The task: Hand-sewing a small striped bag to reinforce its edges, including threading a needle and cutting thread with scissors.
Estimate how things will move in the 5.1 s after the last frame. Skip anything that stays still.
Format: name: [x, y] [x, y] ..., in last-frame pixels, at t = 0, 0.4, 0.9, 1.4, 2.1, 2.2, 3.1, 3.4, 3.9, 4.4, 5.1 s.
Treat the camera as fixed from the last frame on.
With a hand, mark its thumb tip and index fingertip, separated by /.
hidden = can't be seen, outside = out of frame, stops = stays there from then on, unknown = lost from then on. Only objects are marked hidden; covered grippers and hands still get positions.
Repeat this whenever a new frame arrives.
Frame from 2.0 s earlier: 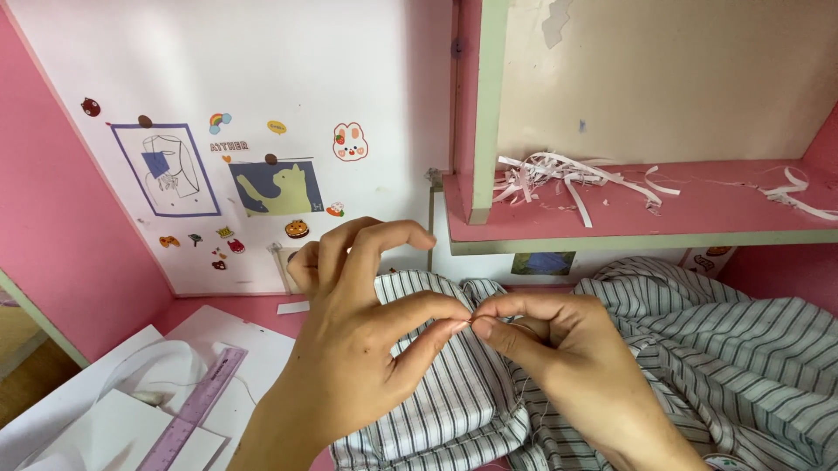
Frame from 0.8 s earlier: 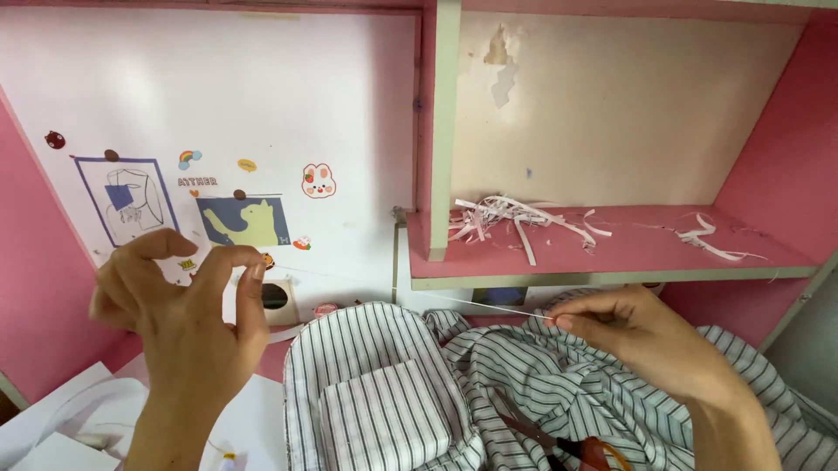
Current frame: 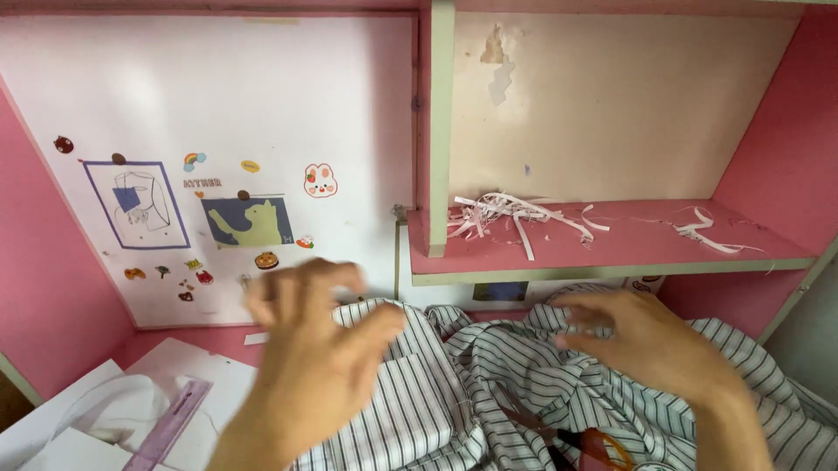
white sewing thread: [419, 324] [418, 347] [434, 330] [433, 335] [439, 329] [436, 334] [443, 333] [435, 329] stops
left hand: [368, 327]/[386, 323] [396, 331]/[406, 340] [405, 329]/[414, 332] [417, 343]/[423, 317] [421, 341]/[422, 325] [416, 337]/[430, 321] [409, 324]/[428, 330] [417, 328]/[428, 334] [418, 329]/[422, 336] [417, 334]/[416, 343] [419, 332]/[426, 331]
right hand: [561, 361]/[551, 318] [422, 381]/[412, 362] [446, 326]/[427, 337] [428, 347]/[420, 342] [441, 336]/[436, 338] [441, 340]/[435, 338] [431, 350]/[436, 312] [441, 341]/[436, 321] [442, 334]/[435, 334] [443, 334]/[450, 339] [441, 335]/[434, 332]

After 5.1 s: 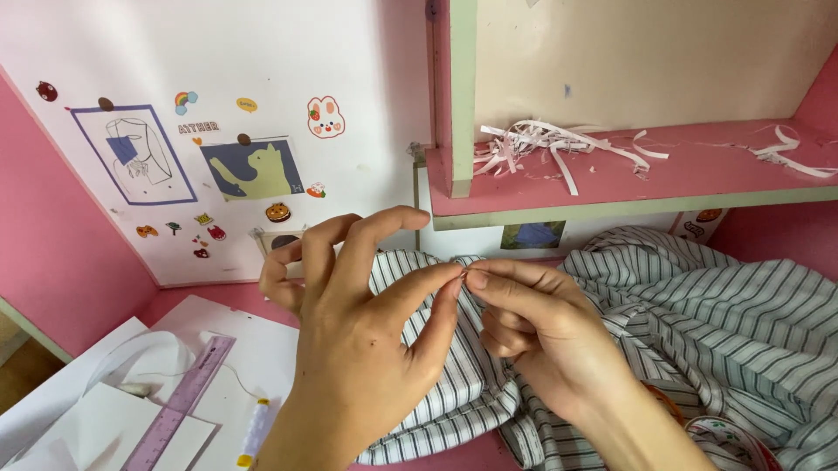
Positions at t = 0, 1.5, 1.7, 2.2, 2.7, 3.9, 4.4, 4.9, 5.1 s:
white sewing thread: [463, 272] [444, 270] [451, 267] [472, 279] [467, 303] [472, 313] stops
left hand: [448, 278]/[456, 276] [424, 261]/[430, 263] [410, 259]/[425, 244] [488, 325]/[496, 324] [473, 328]/[470, 338] [480, 358]/[471, 369] [476, 366]/[469, 380] [479, 362]/[471, 379] [483, 367]/[475, 378]
right hand: [473, 283]/[464, 279] [454, 292]/[442, 292] [456, 290]/[440, 277] [465, 288]/[452, 269] [471, 288]/[464, 271] [473, 283]/[474, 265] [474, 285]/[475, 265] [479, 282]/[481, 263] [480, 280]/[482, 262]

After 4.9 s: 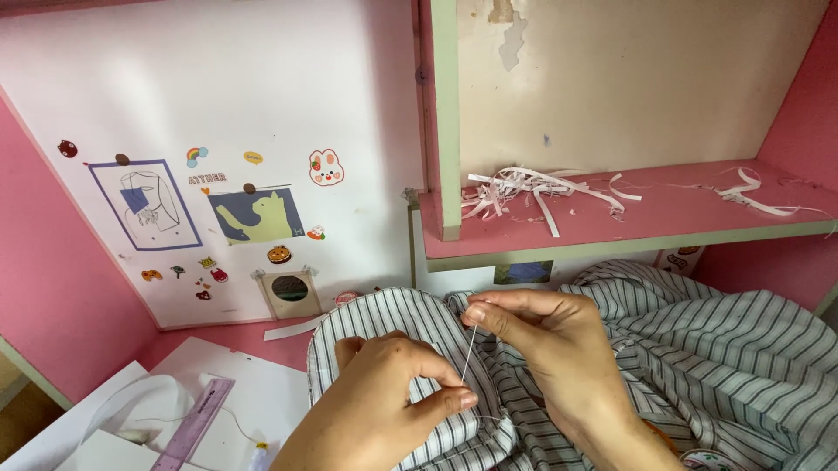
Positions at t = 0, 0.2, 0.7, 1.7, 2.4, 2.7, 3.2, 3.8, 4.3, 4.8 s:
white sewing thread: [469, 352] [469, 353] [472, 356] [453, 359] [462, 367] [458, 365] [461, 367] [461, 368] [454, 357] [464, 349]
left hand: [475, 395]/[468, 411] [478, 399]/[471, 410] [481, 407]/[470, 418] [434, 358]/[447, 341] [451, 353]/[460, 363] [443, 346]/[447, 357] [439, 348]/[445, 354] [442, 341]/[450, 356] [425, 342]/[436, 353] [435, 337]/[444, 326]
right hand: [472, 318]/[474, 300] [473, 316]/[475, 299] [476, 313]/[476, 297] [454, 377]/[435, 316] [455, 384]/[432, 306] [457, 382]/[431, 303] [459, 377]/[434, 298] [460, 378]/[437, 299] [458, 365]/[433, 311] [469, 345]/[462, 311]

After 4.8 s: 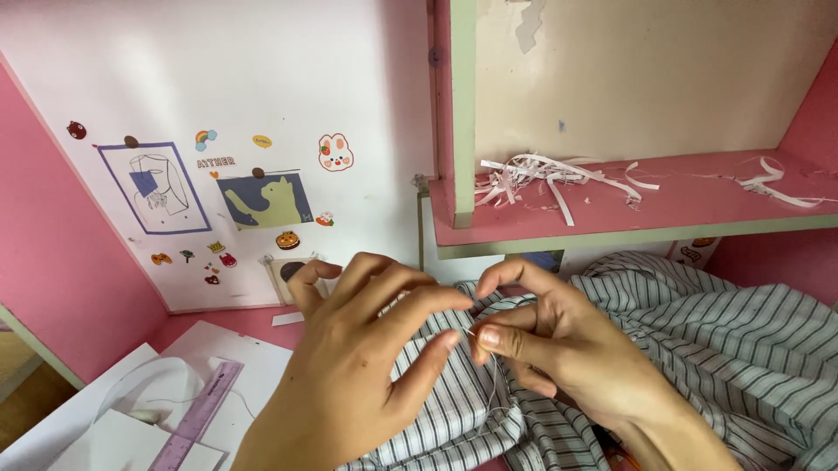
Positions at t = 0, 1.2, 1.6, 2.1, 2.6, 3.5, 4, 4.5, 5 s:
white sewing thread: [477, 340] [459, 300] [476, 315] [462, 312] [487, 306] [460, 316] [465, 321] [466, 312] [463, 311]
left hand: [449, 328]/[458, 317] [431, 300]/[431, 316] [450, 310]/[463, 318] [453, 316]/[461, 306] [461, 319]/[472, 297] [442, 315]/[441, 330] [444, 312]/[448, 319] [454, 308]/[458, 314] [433, 304]/[437, 316]
right hand: [482, 336]/[474, 302] [486, 319]/[470, 324] [483, 311]/[455, 300] [467, 324]/[454, 317] [476, 322]/[464, 317] [470, 326]/[459, 323] [475, 325]/[458, 321] [473, 320]/[459, 317] [479, 325]/[471, 298]

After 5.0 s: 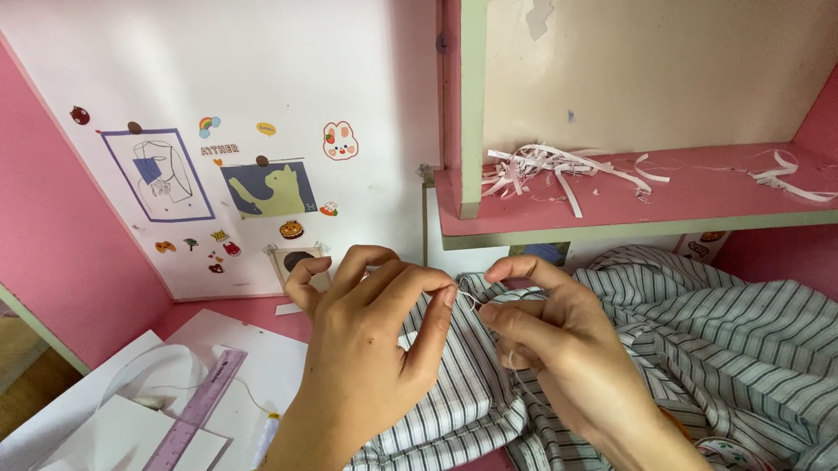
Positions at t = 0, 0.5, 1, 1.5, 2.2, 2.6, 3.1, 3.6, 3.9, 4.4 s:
white sewing thread: [470, 300] [471, 295] [472, 297] [496, 318] [504, 325] [486, 289] [481, 295] [473, 300] [473, 298] [483, 295]
left hand: [441, 291]/[444, 303] [435, 304]/[456, 281] [499, 326]/[513, 321] [516, 344]/[513, 348] [523, 357]/[515, 371] [465, 296]/[467, 291] [465, 289]/[469, 301] [454, 298]/[463, 309] [452, 298]/[460, 307] [499, 331]/[500, 337]
right hand: [486, 314]/[477, 287] [479, 311]/[466, 302] [485, 313]/[474, 296] [488, 305]/[478, 288] [491, 298]/[479, 284] [489, 299]/[474, 286] [479, 307]/[464, 301] [474, 313]/[459, 314] [476, 314]/[459, 309] [483, 308]/[474, 303]

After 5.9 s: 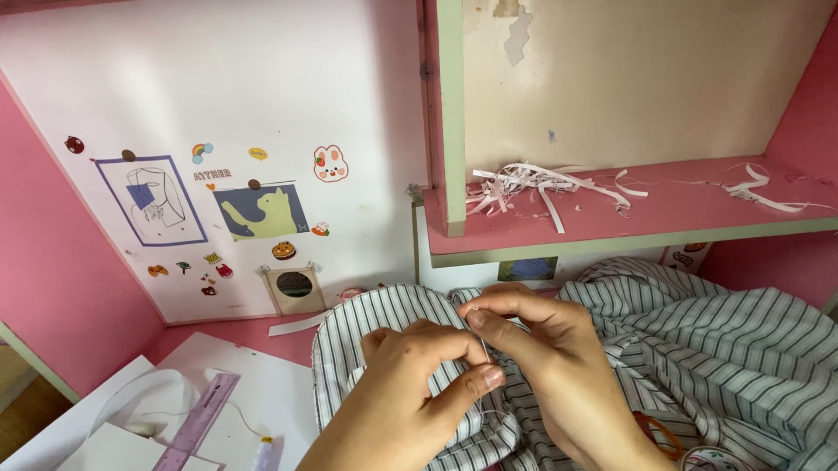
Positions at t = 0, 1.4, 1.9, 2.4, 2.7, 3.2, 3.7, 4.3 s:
white sewing thread: [484, 348] [483, 355] [481, 354] [481, 357] [480, 351] [456, 338] [467, 337] [465, 338]
left hand: [500, 375]/[485, 387] [498, 391]/[486, 403] [487, 391]/[477, 399] [478, 375]/[462, 389] [468, 364]/[456, 381] [456, 343]/[442, 372] [457, 357]/[438, 377] [441, 327]/[455, 302]
right hand: [473, 319]/[463, 313] [468, 324]/[457, 312] [474, 324]/[466, 306] [522, 280]/[503, 269] [537, 271]/[505, 273] [460, 356]/[451, 345] [491, 309]/[479, 288] [469, 335]/[462, 252]

